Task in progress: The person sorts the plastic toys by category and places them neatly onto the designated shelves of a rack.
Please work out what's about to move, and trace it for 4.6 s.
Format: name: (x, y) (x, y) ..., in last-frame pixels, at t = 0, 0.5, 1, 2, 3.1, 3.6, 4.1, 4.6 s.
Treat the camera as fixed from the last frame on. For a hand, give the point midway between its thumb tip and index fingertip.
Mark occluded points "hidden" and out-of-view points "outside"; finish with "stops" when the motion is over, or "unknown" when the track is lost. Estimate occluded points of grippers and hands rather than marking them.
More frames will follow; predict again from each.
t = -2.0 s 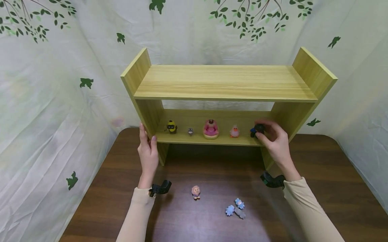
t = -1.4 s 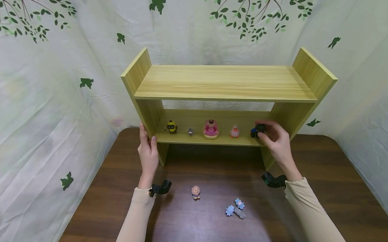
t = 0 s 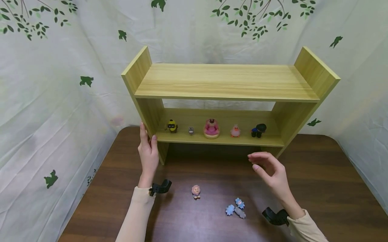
pink sheep figurine: (196, 192) (196, 192) (196, 192) (196, 193) (202, 173) (205, 159) (203, 144) (199, 126)
right hand: (247, 161) (225, 176) (202, 186) (188, 191) (195, 171) (198, 157) (197, 142) (193, 124)

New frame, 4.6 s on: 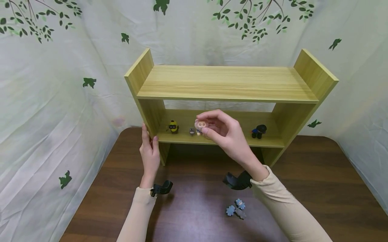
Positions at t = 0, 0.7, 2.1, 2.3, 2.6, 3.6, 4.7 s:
pink sheep figurine: (200, 126) (192, 95) (164, 76) (165, 80) stops
right hand: (194, 124) (185, 93) (156, 73) (157, 76) (159, 76) (178, 76) (212, 135)

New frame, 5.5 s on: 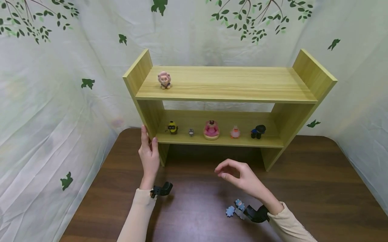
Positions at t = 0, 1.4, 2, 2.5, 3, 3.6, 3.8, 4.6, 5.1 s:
light blue figurine: (230, 211) (230, 212) (226, 206) (226, 195) (227, 178) (223, 161) (221, 153) (210, 118) (206, 94)
right hand: (212, 173) (220, 214) (216, 205) (218, 194) (219, 177) (216, 161) (213, 153) (202, 116) (198, 92)

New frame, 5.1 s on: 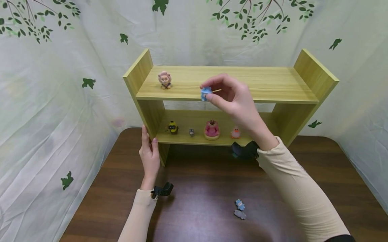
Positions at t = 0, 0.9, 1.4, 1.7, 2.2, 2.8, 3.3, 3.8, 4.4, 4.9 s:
light blue figurine: (206, 93) (202, 77) (200, 80) stops
right hand: (199, 92) (195, 75) (193, 78) (192, 79) (193, 77) (205, 78) (220, 107) (228, 142) (230, 171) (233, 194)

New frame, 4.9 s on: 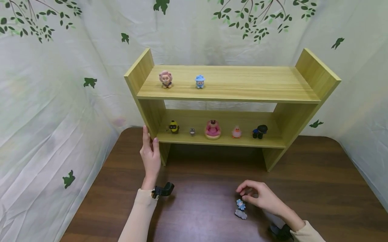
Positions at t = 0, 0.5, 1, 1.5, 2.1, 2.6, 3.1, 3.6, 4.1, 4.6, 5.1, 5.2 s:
light blue figurine: (241, 204) (240, 203) (239, 202) (238, 200) (236, 189) (240, 170) (242, 144) (239, 133) (237, 111) (233, 85) (231, 81) (231, 82)
right hand: (234, 194) (232, 203) (231, 201) (230, 198) (229, 186) (232, 168) (236, 143) (233, 131) (232, 108) (224, 81) (222, 77) (222, 77)

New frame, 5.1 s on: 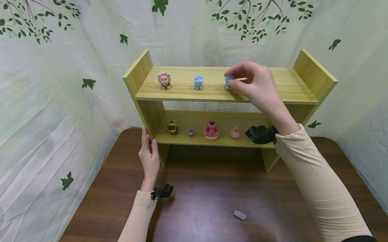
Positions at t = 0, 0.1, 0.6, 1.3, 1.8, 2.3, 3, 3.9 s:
right hand: (220, 78) (221, 78) (223, 78) (240, 82) (246, 116) (240, 147) (235, 175) (231, 208)

